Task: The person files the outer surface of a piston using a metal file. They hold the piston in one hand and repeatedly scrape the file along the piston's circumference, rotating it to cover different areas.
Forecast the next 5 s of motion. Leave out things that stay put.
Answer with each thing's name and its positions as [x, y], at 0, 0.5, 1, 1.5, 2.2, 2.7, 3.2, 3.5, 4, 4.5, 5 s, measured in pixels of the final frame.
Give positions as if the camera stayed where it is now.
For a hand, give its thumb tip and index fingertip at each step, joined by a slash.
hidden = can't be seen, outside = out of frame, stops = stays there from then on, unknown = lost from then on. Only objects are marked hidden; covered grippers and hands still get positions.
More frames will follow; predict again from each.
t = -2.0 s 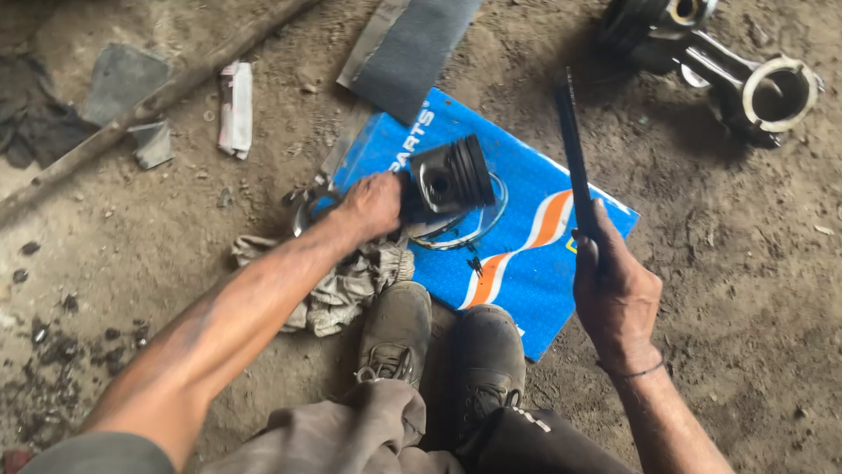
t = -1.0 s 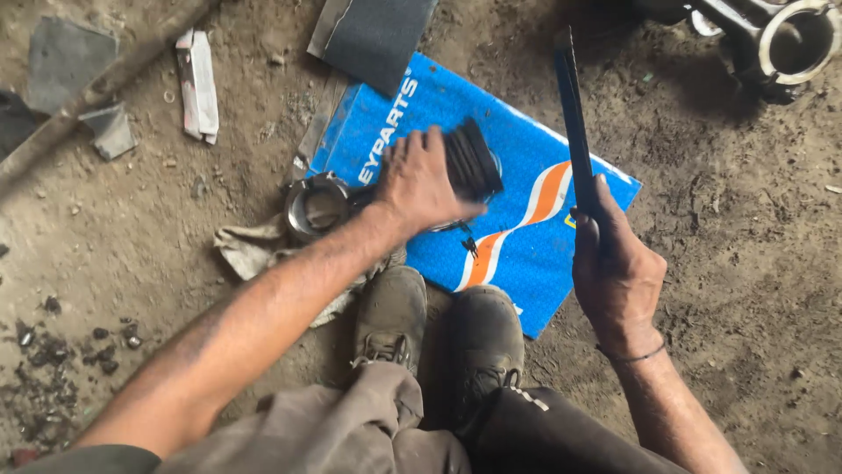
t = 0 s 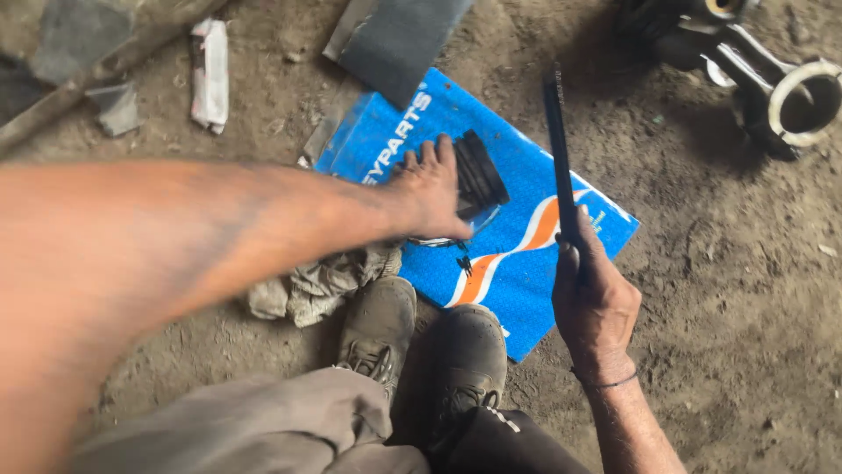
orange and silver hacksaw blade: [562, 165] [534, 144] [483, 175] [482, 148] [489, 183] [494, 192] [487, 200] [494, 130] [491, 126] [494, 138] [486, 129]
folded strip of dark sandpaper: [563, 174] [535, 153] [485, 182] [484, 154] [490, 188] [494, 198] [487, 205] [495, 134] [492, 130] [496, 144] [488, 134]
left hand: [463, 239]/[438, 142] [450, 237]/[452, 139] [445, 225]/[453, 136] [451, 218]/[456, 133] [452, 220]/[457, 135] [450, 220]/[460, 137] [450, 224]/[462, 139] [448, 225]/[461, 144] [448, 226]/[460, 150] [446, 227]/[458, 153] [450, 223]/[463, 146]
right hand: [565, 252]/[584, 212] [538, 224]/[554, 182] [502, 254]/[507, 215] [493, 220]/[497, 172] [500, 241]/[504, 194] [497, 263]/[504, 219] [490, 261]/[494, 208] [507, 206]/[510, 161] [495, 196]/[501, 152] [505, 214]/[508, 169] [492, 188]/[486, 139]

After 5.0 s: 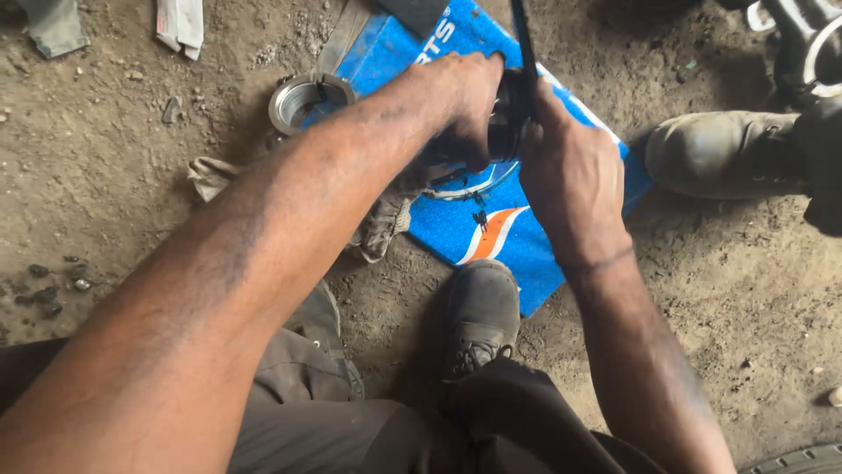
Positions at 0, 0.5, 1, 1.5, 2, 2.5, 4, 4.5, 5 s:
piston with connecting rod: [497, 121] [501, 124] [499, 123] [496, 127] [496, 124] [495, 120] [505, 146] [469, 141] [469, 141]
orange and silver hacksaw blade: [528, 59] [529, 60] [524, 66] [523, 79] [525, 103] [537, 242] [586, 201] [589, 215] [582, 229]
folded strip of dark sandpaper: [529, 66] [531, 66] [526, 70] [526, 84] [529, 108] [541, 248] [602, 213] [605, 223] [566, 238]
left hand: [468, 171]/[481, 81] [473, 172]/[486, 76] [471, 174]/[483, 76] [470, 176]/[479, 81] [468, 176]/[483, 75] [473, 175]/[484, 76] [509, 199]/[525, 73] [598, 260]/[583, 252] [581, 258]/[562, 267]
right hand: [527, 132]/[526, 73] [538, 129]/[535, 79] [539, 139]/[539, 93] [533, 154]/[540, 106] [524, 187]/[539, 139] [537, 297]/[552, 269] [597, 263]/[598, 258] [581, 292]/[581, 276] [584, 287]/[609, 270]

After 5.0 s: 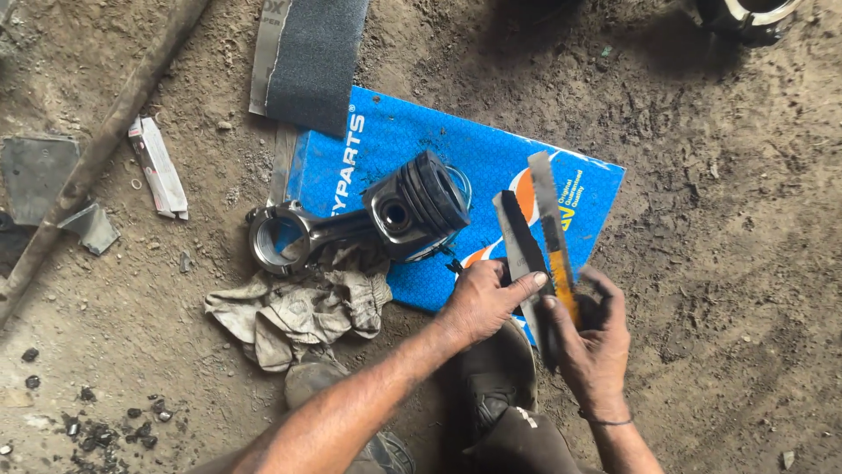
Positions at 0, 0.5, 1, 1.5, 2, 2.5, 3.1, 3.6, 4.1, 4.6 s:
piston with connecting rod: [395, 213] [395, 213] [395, 213] [395, 213] [395, 213] [402, 186] stops
orange and silver hacksaw blade: [554, 240] [621, 157] stops
folded strip of dark sandpaper: [524, 261] [538, 272] [517, 288] [468, 256] [469, 254] [462, 263] [463, 261] [440, 250] [454, 229] [456, 226]
left hand: [537, 279]/[532, 288] [535, 295]/[530, 280] [488, 258]/[492, 232] [463, 243]/[467, 229] [455, 244]/[457, 220] [452, 223]/[406, 135] [452, 217]/[405, 136] [448, 209]/[407, 136] [451, 208]/[409, 137] [453, 206]/[418, 144]
right hand: [553, 305]/[579, 280] [546, 276]/[553, 246] [505, 269]/[510, 244] [463, 272]/[473, 254] [462, 265]/[472, 253] [444, 212]/[447, 207] [445, 206]/[453, 205] [409, 186]/[413, 166] [421, 169]/[430, 171] [413, 156]/[428, 163]

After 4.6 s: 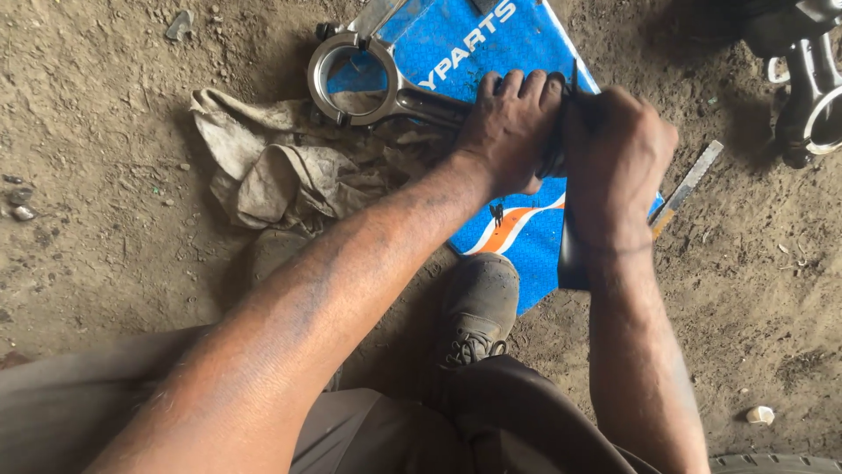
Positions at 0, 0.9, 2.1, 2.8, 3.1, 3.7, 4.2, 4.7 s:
piston with connecting rod: [513, 124] [518, 126] [530, 123] [524, 122] [525, 116] [530, 117] [533, 120] [542, 116]
orange and silver hacksaw blade: [679, 198] [679, 198] [679, 198] [679, 198] [679, 198] [679, 198] [663, 208] [584, 162]
folded strip of dark sandpaper: [568, 204] [544, 244] [573, 238] [597, 171] [581, 230] [578, 272] [725, 359] [725, 359]
left hand: [530, 171]/[549, 88] [531, 172]/[551, 72] [527, 161]/[554, 67] [530, 164]/[554, 67] [524, 165]/[551, 63] [523, 175]/[552, 61] [527, 175]/[557, 61] [531, 173]/[550, 57]
right hand: [580, 106]/[584, 123] [560, 186]/[564, 190] [567, 184]/[571, 188] [577, 128]/[583, 135] [563, 171]/[567, 177] [547, 245]/[551, 241] [655, 216]/[678, 209] [569, 213]/[601, 178]

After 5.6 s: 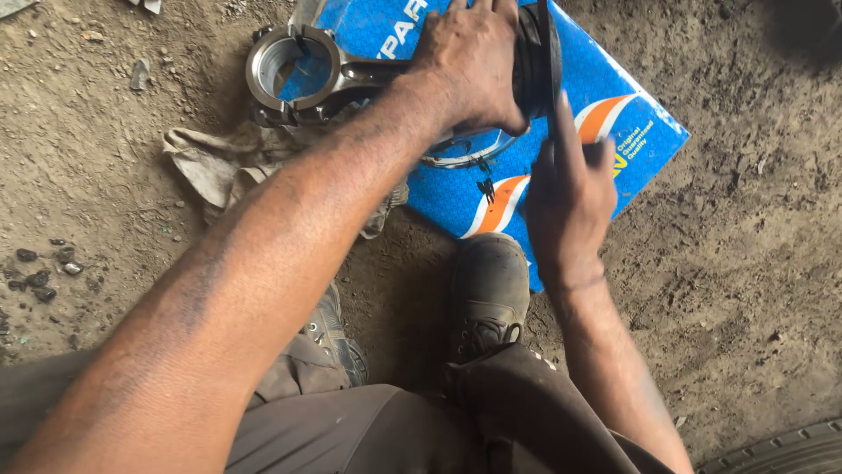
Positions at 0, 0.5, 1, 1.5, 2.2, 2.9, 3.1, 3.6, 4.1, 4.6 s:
piston with connecting rod: [489, 68] [494, 73] [496, 71] [495, 74] [495, 67] [480, 105] [485, 96] [496, 147] [470, 137] [479, 136]
orange and silver hacksaw blade: [551, 86] [564, 89] [563, 64] [571, 114] [573, 182] [622, 225] [619, 239] [631, 257] [627, 208] [587, 174]
left hand: [513, 126]/[494, 19] [513, 132]/[495, 9] [513, 128]/[501, 7] [512, 130]/[496, 2] [514, 130]/[492, 10] [491, 174]/[457, 28] [485, 157]/[448, 28] [512, 124]/[488, 139] [486, 105]/[420, 83] [516, 149]/[492, 35]
right hand: [548, 154]/[562, 107] [550, 161]/[567, 116] [552, 153]/[570, 103] [550, 179]/[569, 134] [546, 235]/[560, 196] [572, 259]/[592, 235] [565, 268]/[586, 244] [569, 272]/[598, 252] [539, 250]/[588, 187] [519, 246]/[556, 182]

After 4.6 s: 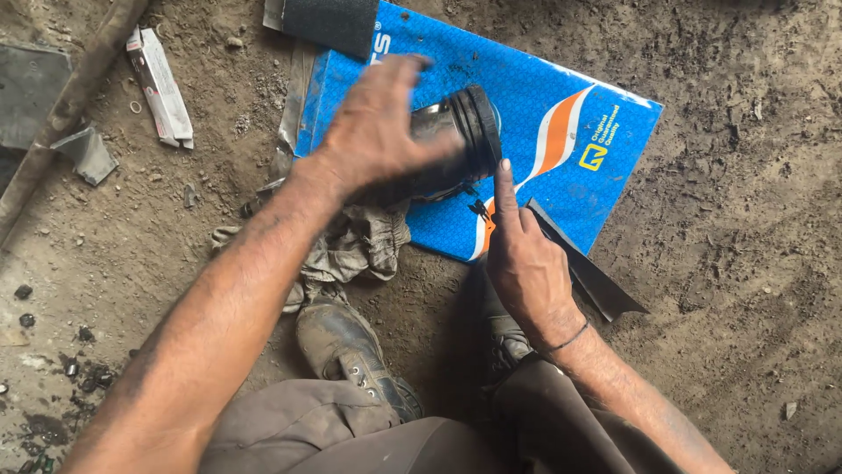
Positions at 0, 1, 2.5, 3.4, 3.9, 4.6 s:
piston with connecting rod: [434, 150] [432, 135] [428, 138] [433, 136] [431, 129] [433, 141]
orange and silver hacksaw blade: [495, 161] [489, 144] [478, 145] [492, 152] [507, 224] [513, 278]
left hand: [467, 152]/[421, 63] [455, 173]/[440, 63] [458, 173]/[442, 64] [457, 179]/[440, 69] [461, 174]/[442, 63] [460, 171]/[445, 60]
right hand: [506, 238]/[511, 169] [502, 212]/[508, 130] [493, 202]/[484, 111] [490, 203]/[501, 158] [499, 169]/[473, 202] [503, 186]/[488, 212]

